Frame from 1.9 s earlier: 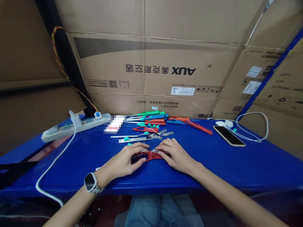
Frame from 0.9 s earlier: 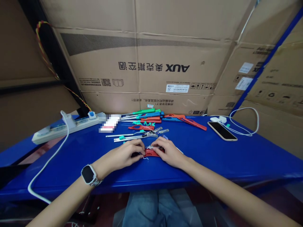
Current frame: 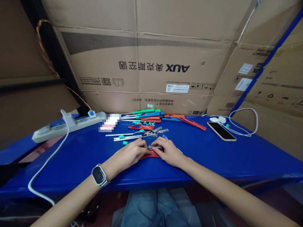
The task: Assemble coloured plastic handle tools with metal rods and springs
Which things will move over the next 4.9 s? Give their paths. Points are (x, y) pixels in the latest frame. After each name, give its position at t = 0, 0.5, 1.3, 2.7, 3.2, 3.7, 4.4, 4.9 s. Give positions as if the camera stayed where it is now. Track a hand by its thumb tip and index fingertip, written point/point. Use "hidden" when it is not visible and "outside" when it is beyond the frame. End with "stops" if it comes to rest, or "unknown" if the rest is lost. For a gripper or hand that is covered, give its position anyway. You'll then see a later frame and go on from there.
red handle shell with metal rod: (151, 154) (151, 155) (148, 156) (148, 155) (143, 153) stops
left hand: (147, 151)/(150, 156) (146, 159)/(152, 156) (143, 156)/(146, 153) (139, 156)/(142, 153) (134, 153)/(137, 154) (131, 151)/(136, 151) (127, 152)/(130, 156) (128, 153)/(130, 157)
right hand: (153, 148)/(150, 148) (154, 150)/(150, 150) (153, 156)/(149, 156) (153, 152)/(153, 155) (140, 153)/(138, 150) (143, 152)/(140, 153) (143, 152)/(137, 152) (142, 152)/(138, 154)

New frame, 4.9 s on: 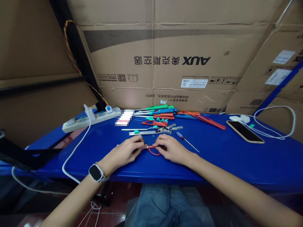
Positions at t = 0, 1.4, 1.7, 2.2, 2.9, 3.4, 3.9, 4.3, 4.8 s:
red handle shell with metal rod: (156, 149) (163, 148) (162, 147) (162, 147) (163, 147) (164, 147) (165, 148) (169, 148) (170, 147)
left hand: (143, 147)/(145, 152) (151, 149)/(159, 147) (152, 150)/(158, 147) (152, 150)/(159, 148) (152, 149)/(156, 148) (151, 150)/(158, 146) (155, 150)/(160, 147) (158, 151)/(164, 147) (160, 150)/(164, 148)
right hand: (157, 147)/(152, 149) (166, 146)/(163, 147) (166, 144)/(165, 146) (165, 142)/(164, 144) (165, 146)/(165, 146) (166, 144)/(164, 146) (168, 145)/(163, 142) (173, 143)/(166, 142) (175, 151)/(168, 147)

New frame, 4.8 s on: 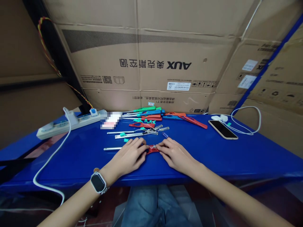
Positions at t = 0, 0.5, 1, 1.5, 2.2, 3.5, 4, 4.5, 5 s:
small black igniter with wire: hidden hidden hidden hidden (152, 133) (152, 135) (156, 140) stops
left hand: (146, 152)/(150, 150) (155, 150)/(157, 147) (155, 148)/(158, 138) (146, 138)/(146, 139) (145, 134)/(147, 124) (139, 131)/(138, 129) (135, 142)/(139, 140) (139, 145)/(140, 143) (138, 144)/(140, 143)
right hand: (161, 152)/(154, 149) (161, 151)/(156, 149) (160, 139)/(156, 137) (149, 124)/(151, 126) (153, 135)/(155, 138) (156, 137)/(154, 135) (159, 143)/(159, 143) (159, 144)/(158, 144) (156, 145)/(155, 145)

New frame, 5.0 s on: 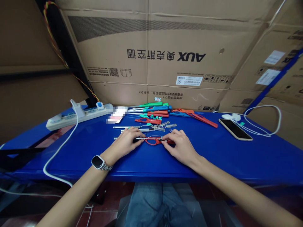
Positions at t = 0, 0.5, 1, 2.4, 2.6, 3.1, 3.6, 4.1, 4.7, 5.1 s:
left hand: (144, 140)/(146, 139) (143, 140)/(146, 139) (144, 140)/(146, 139) (144, 140)/(146, 139) (146, 140)/(147, 138) (157, 140)/(159, 141) (157, 140)/(159, 141) (157, 139)/(159, 141) (155, 141)/(160, 142) (156, 144)/(160, 142)

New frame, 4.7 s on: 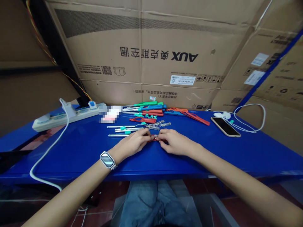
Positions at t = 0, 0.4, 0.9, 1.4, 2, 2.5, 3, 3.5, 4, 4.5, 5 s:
left hand: (150, 139)/(155, 141) (150, 142)/(155, 140) (151, 142)/(156, 141) (151, 140)/(154, 136) (150, 142)/(152, 137) (150, 141)/(151, 137) (149, 142)/(149, 139) (146, 141)/(145, 139) (146, 141)/(146, 137) (138, 116)/(140, 119) (134, 117)/(136, 114)
right hand: (160, 141)/(158, 145) (159, 141)/(157, 145) (159, 137)/(156, 137) (159, 137)/(157, 138) (160, 137)/(158, 138) (154, 135)/(153, 137) (153, 134)/(151, 137) (153, 135)/(152, 137) (165, 126)/(162, 126) (153, 120)/(151, 121) (143, 119)/(142, 117)

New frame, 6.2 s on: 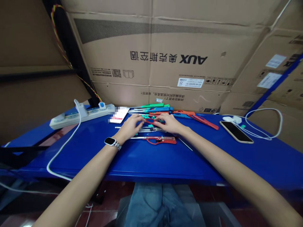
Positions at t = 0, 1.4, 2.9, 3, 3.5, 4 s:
teal plastic trigger: (160, 121) (157, 125) (153, 138) (153, 139) (156, 140) (157, 139)
left hand: (143, 122)/(146, 122) (156, 127)/(157, 125) (152, 137)/(152, 137) (151, 137)/(152, 138) (153, 139)/(153, 140) (154, 142)/(152, 142)
right hand: (155, 123)/(154, 122) (159, 128)/(158, 126) (160, 138)/(161, 140) (160, 138)/(161, 140) (160, 137)/(160, 138) (156, 141)/(155, 139)

